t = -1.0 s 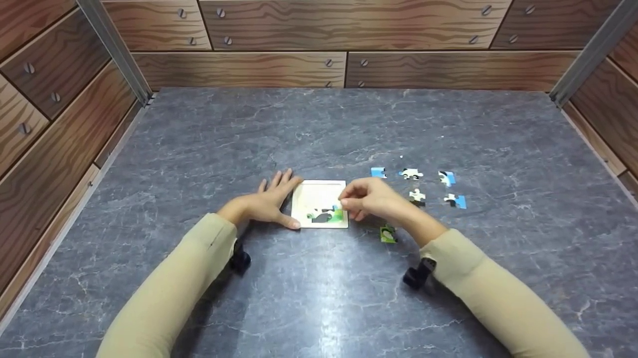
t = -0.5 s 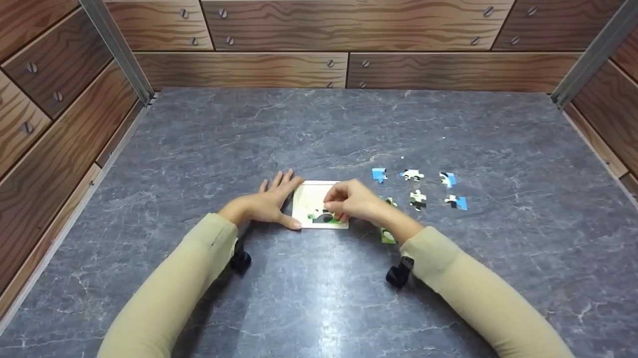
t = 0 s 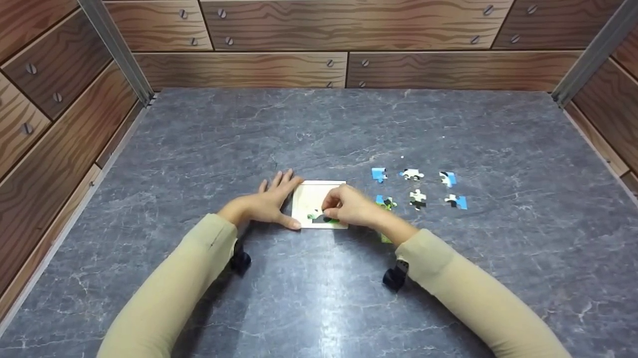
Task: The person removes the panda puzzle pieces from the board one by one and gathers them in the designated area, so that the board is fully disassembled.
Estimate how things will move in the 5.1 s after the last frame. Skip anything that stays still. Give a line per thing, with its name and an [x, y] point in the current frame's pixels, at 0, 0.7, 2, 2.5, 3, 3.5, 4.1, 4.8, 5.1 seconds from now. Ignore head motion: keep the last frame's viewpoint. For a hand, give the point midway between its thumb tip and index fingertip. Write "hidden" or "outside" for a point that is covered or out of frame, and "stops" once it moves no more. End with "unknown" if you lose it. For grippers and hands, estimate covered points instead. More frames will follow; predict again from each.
black, white and green puzzle piece: [319, 217] [317, 217] [318, 216] [320, 213] [336, 213] [370, 213] [412, 220] [422, 228] [421, 231]
right hand: [334, 217] [333, 218] [331, 218] [335, 212] [350, 212] [382, 212] [422, 220] [433, 226] [431, 221]

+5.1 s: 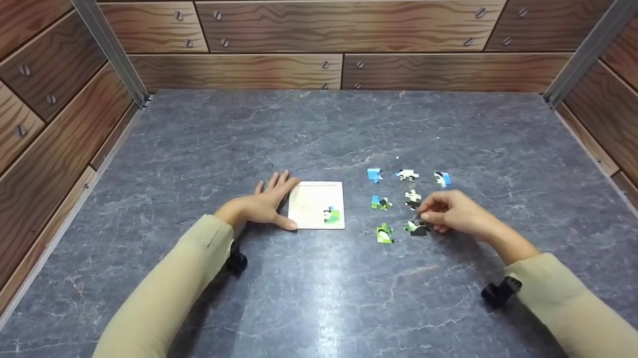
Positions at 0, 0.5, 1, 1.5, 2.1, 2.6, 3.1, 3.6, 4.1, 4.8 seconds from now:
right hand: [426, 221] [404, 218] [380, 220] [359, 218] [343, 219] [342, 223] [342, 221] [342, 219] [343, 216] [345, 213]

